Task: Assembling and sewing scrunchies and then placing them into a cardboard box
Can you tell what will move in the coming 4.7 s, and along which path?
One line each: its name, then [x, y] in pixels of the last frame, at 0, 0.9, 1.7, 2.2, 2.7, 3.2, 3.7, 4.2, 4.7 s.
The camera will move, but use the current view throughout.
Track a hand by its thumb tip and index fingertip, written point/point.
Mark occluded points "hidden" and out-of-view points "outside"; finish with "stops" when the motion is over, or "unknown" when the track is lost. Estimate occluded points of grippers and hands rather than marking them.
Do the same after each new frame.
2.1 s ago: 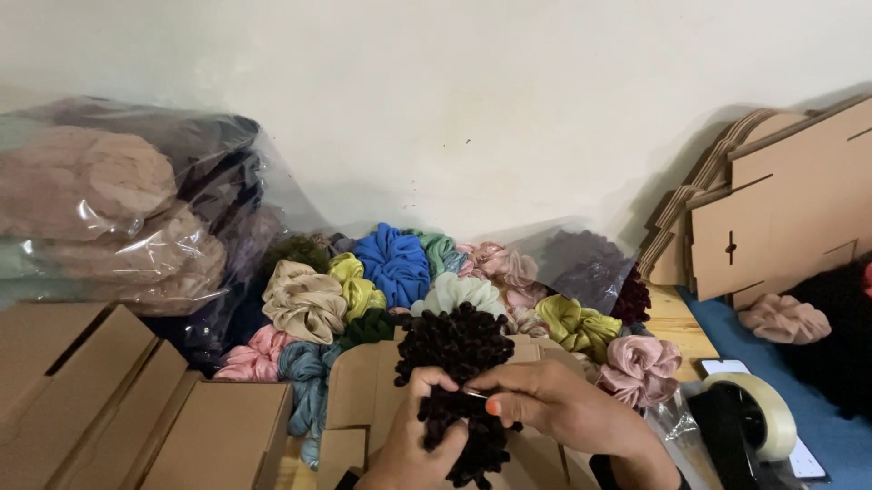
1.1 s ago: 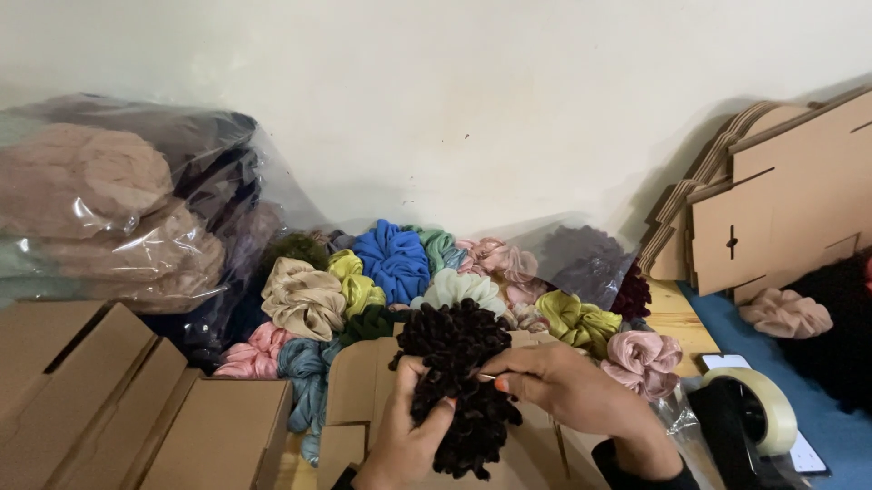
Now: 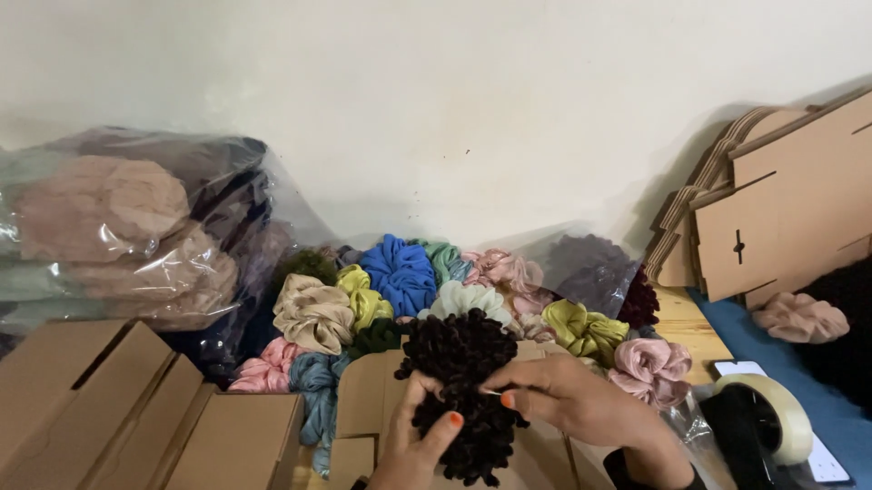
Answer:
thin metal needle tool: [495, 392] [514, 387] [502, 397] [507, 393] [504, 400] [511, 398] [501, 400] [515, 389] [507, 404]
left hand: [458, 398]/[451, 390] [473, 419]/[451, 390] [474, 431]/[474, 412] [476, 419]/[462, 421] [481, 418]/[453, 365] [476, 428]/[477, 429] [477, 437]/[473, 433] [476, 421]/[475, 438] [485, 424]/[458, 390]
right hand: [509, 392]/[482, 390] [525, 393]/[491, 377] [504, 400]/[490, 398] [516, 397]/[493, 389] [515, 405]/[481, 378] [526, 396]/[497, 373] [509, 401]/[490, 398] [526, 393]/[502, 383] [523, 404]/[489, 391]

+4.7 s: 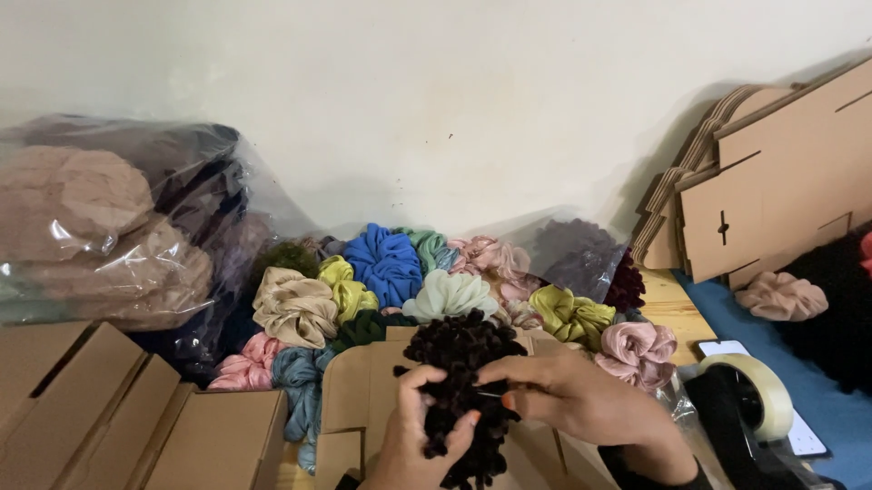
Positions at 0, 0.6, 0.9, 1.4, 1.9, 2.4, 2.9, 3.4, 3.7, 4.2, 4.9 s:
thin metal needle tool: [493, 395] [505, 379] [489, 383] [485, 384] [497, 385] [498, 392] [499, 386] [497, 366] [494, 381] [512, 374] [513, 421]
left hand: [472, 414]/[444, 381] [472, 413]/[439, 363] [477, 418]/[446, 383] [478, 417]/[458, 414] [472, 414]/[451, 409] [478, 422]/[458, 411] [477, 422]/[475, 397] [479, 425]/[472, 418] [478, 429]/[469, 408] [470, 438]/[479, 396] [485, 448]/[479, 392]
right hand: [509, 394]/[475, 382] [514, 383]/[482, 376] [506, 386]/[470, 374] [503, 385]/[474, 385] [510, 385]/[477, 378] [516, 390]/[481, 382] [518, 390]/[483, 373] [512, 374]/[478, 349] [506, 386]/[476, 374] [531, 375]/[496, 374] [536, 419]/[497, 415]

